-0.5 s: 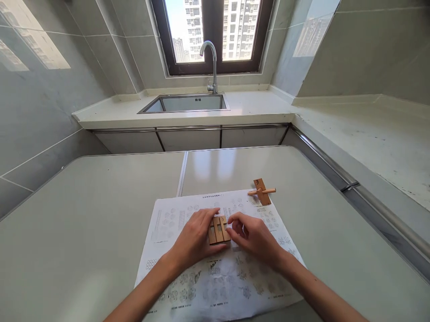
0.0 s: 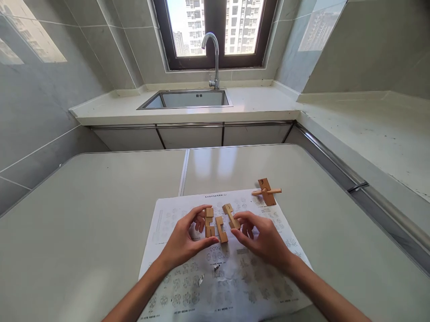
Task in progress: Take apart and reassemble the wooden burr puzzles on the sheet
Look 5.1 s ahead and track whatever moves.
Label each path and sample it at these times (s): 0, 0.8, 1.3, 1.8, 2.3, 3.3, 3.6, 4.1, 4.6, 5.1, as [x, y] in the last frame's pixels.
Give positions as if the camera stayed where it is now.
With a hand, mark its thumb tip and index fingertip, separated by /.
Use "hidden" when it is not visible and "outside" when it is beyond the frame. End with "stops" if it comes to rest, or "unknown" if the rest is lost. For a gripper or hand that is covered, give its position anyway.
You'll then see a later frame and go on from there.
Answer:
notched wooden puzzle bar: [210, 222] [220, 238] [220, 239] [214, 228] [211, 221] [219, 229] [219, 229] [217, 228] [220, 232] [225, 240]
notched wooden puzzle bar: [221, 230] [221, 230] [221, 230] [221, 230] [222, 220] [226, 223] [226, 223] [227, 225] [227, 231] [228, 235]
notched wooden puzzle bar: [231, 216] [220, 228] [220, 229] [215, 220] [210, 214] [214, 223] [215, 223] [215, 221] [218, 223] [222, 231]
left hand: [220, 238]/[211, 209] [229, 258]/[223, 222] [228, 260]/[223, 223] [223, 244]/[215, 213] [222, 234]/[211, 206] [229, 248]/[219, 219] [229, 248]/[220, 218] [227, 244]/[217, 217] [228, 252]/[220, 217] [230, 257]/[228, 222]
right hand: [233, 230]/[234, 224] [232, 233]/[228, 229] [231, 235]/[227, 229] [229, 236]/[226, 224] [231, 232]/[224, 230] [229, 232]/[229, 231] [229, 231]/[228, 229] [229, 232]/[227, 229] [233, 231]/[231, 230] [232, 239]/[235, 226]

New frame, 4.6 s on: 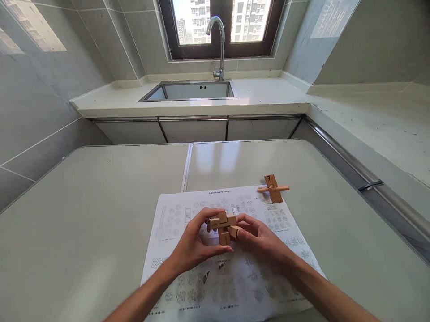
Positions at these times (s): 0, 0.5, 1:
notched wooden puzzle bar: [224, 230] [229, 237] [229, 239]
notched wooden puzzle bar: [222, 221] [226, 228] [227, 230]
left hand: [233, 250]/[224, 214] [234, 255]/[232, 220] [234, 256]/[233, 221]

